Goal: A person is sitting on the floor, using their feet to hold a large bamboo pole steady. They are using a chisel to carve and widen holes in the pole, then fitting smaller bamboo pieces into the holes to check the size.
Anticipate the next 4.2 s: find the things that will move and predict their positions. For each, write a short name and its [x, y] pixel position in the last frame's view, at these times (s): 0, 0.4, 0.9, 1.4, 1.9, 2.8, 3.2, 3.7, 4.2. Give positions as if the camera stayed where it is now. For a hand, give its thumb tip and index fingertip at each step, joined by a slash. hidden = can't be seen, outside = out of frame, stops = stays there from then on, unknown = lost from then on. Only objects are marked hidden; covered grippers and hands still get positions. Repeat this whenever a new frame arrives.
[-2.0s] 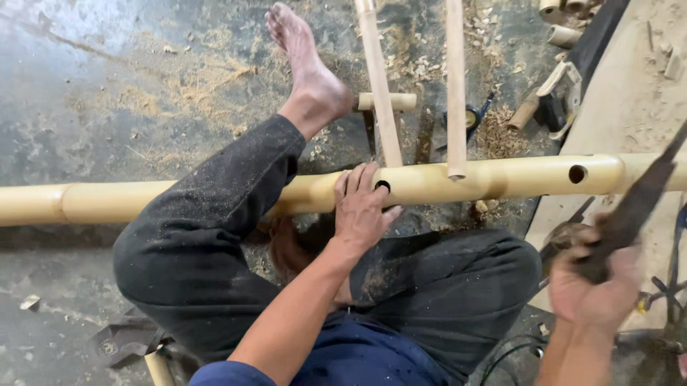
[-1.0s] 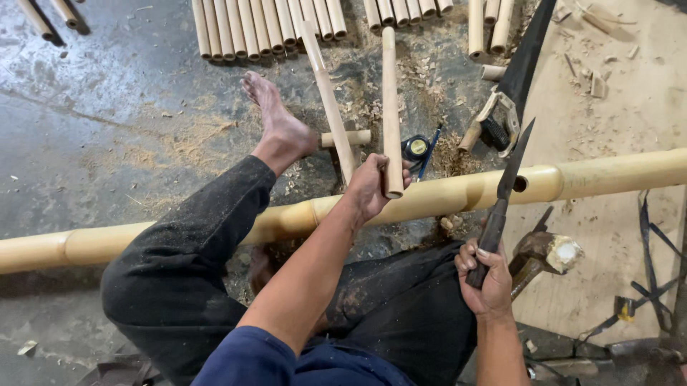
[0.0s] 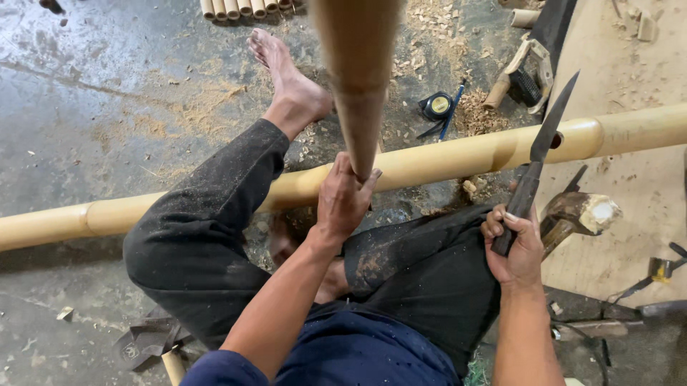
long knife with dark handle: [534, 169] [524, 165] [512, 185] [428, 212] [401, 217] [370, 223] [363, 237] [388, 230] [415, 206]
thin bamboo tube: [357, 70] [305, 65] [293, 55] [322, 84] stops
left hand: [380, 180]/[362, 169] [354, 159]/[334, 154] [321, 123]/[297, 106] [367, 198]/[335, 169] [359, 180]/[334, 165] [351, 178]/[335, 158] [360, 185]/[334, 159] [365, 181]/[334, 159] [366, 194]/[334, 155]
right hand: [506, 224]/[518, 198] [494, 220]/[503, 199] [497, 218]/[498, 195] [445, 242]/[421, 203] [398, 237]/[386, 196] [365, 241]/[365, 195] [353, 256]/[365, 212] [391, 254]/[387, 210] [418, 234]/[410, 196]

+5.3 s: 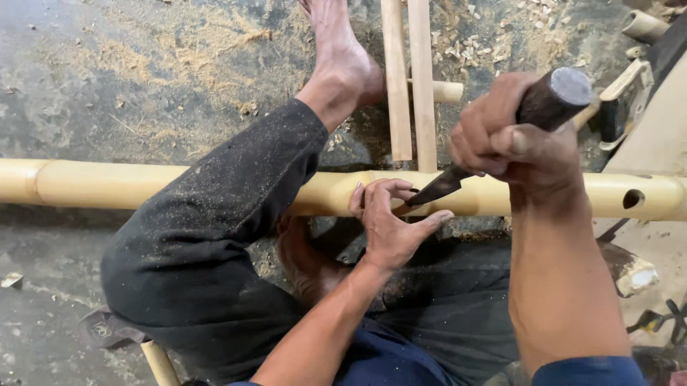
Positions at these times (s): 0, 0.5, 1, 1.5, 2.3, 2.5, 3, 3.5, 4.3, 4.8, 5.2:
long knife with dark handle: [472, 166] [403, 170] [424, 72] [489, 148] [549, 280] [605, 321] [467, 313] [416, 311] [479, 289] [502, 252] [462, 282]
left hand: [453, 225]/[408, 191] [444, 230]/[409, 205] [448, 225]/[422, 194] [434, 223]/[429, 199] [442, 216]/[433, 206] [468, 159]/[463, 140] [405, 237]/[397, 178] [417, 233]/[388, 187] [428, 221]/[394, 185] [434, 207]/[397, 187] [413, 215]/[396, 190]
right hand: [512, 128]/[514, 138] [360, 199]/[369, 186] [360, 46]/[380, 47] [531, 44]/[538, 47] [625, 310]/[537, 295] outside [427, 338]/[451, 303] [399, 332]/[421, 263] [473, 311]/[446, 247] [499, 283]/[453, 229] [450, 299]/[444, 244]

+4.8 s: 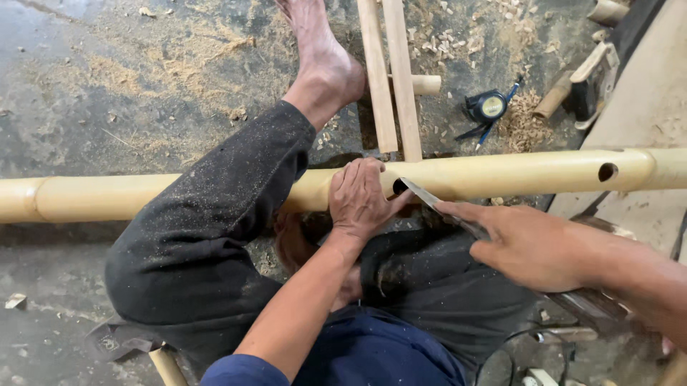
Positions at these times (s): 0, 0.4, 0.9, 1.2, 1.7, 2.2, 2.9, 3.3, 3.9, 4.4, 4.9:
long knife with dark handle: [481, 231] [447, 262] [403, 281] [435, 286] [557, 281] [570, 277] [572, 305] [651, 343] [604, 359] stops
thin bamboo tube: [376, 66] [376, 66] [376, 66] [376, 66] [376, 66] [402, 4] [426, 88] [343, 143] [543, 166] outside hidden
left hand: [417, 195]/[382, 179] [399, 204]/[381, 182] [395, 199]/[379, 189] [402, 218]/[382, 179] [415, 214]/[401, 201] [353, 30]/[331, 19] [434, 222]/[426, 187] [431, 222]/[424, 206] [436, 237]/[434, 208] [451, 248]/[443, 218] unknown
right hand: [480, 259]/[436, 214] [436, 277]/[428, 228] [399, 287]/[413, 226] [430, 292]/[428, 245] [522, 292]/[557, 260] [523, 283]/[562, 249] [528, 297]/[563, 261] [588, 326]/[614, 316] [641, 302]/[654, 302] unknown

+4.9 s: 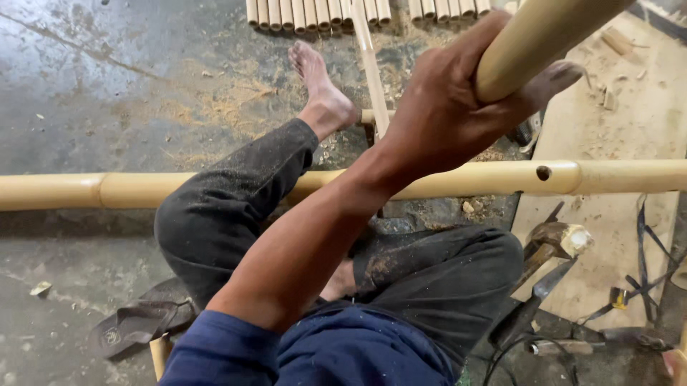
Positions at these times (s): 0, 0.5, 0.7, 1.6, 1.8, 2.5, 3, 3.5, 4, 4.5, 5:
thin bamboo tube: [505, 70] [478, 92] [470, 90] [470, 90] [470, 90] [451, 78] [439, 88] [447, 78] [451, 83] [553, 184] [442, 224]
left hand: [558, 103]/[531, 73] [524, 130]/[509, 86] [441, 183]/[434, 135] [370, 263]/[366, 256] [376, 258]/[357, 269] [440, 186]/[412, 137] [464, 146]/[448, 147] [432, 113]/[422, 108] [437, 154]/[433, 140] [397, 247]/[383, 238] [372, 253]/[363, 240]

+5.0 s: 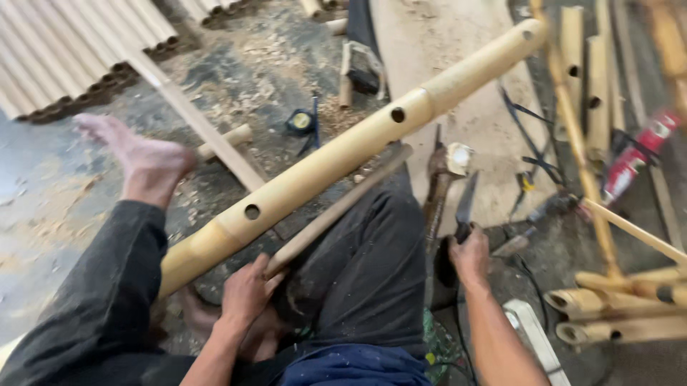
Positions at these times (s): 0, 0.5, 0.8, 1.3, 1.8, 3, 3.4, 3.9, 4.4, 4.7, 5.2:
long knife with dark handle: [462, 231] [501, 218] [357, 221] [311, 210] [303, 238] [241, 269] [236, 286] [253, 272] [263, 212] [188, 157] [47, 174]
left hand: [283, 283]/[268, 276] [264, 256]/[225, 240] [262, 236]/[210, 224] [253, 224]/[209, 222] [252, 226]/[207, 219] [224, 232]/[207, 219] [235, 232]/[211, 215] [227, 231]/[205, 216] [239, 230]/[203, 210] [268, 223]/[223, 208] [261, 210]/[234, 210]
right hand: [454, 243]/[470, 232] [496, 211]/[501, 199] [382, 252]/[371, 235] [335, 231]/[295, 220] [327, 262]/[293, 237] [262, 293]/[257, 248] [260, 307]/[265, 256] [281, 298]/[277, 249] [303, 225]/[285, 203] [239, 150]/[229, 135] [21, 187]/[48, 184]

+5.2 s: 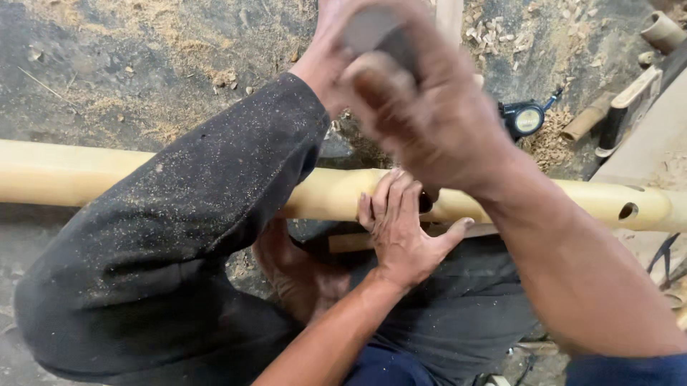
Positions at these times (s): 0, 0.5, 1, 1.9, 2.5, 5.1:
long knife with dark handle: [392, 75] [535, 131] hidden outside outside outside
thin bamboo tube: [472, 231] [472, 231] [472, 231] [460, 237] [282, 58] outside
left hand: [467, 232]/[422, 190] [463, 239]/[436, 192] [445, 237]/[444, 222] [392, 264]/[400, 249] [458, 259]/[433, 211] outside
right hand: [363, 89]/[347, 66] [575, 139]/[543, 60] outside outside/[641, 346] outside/[629, 349] unknown

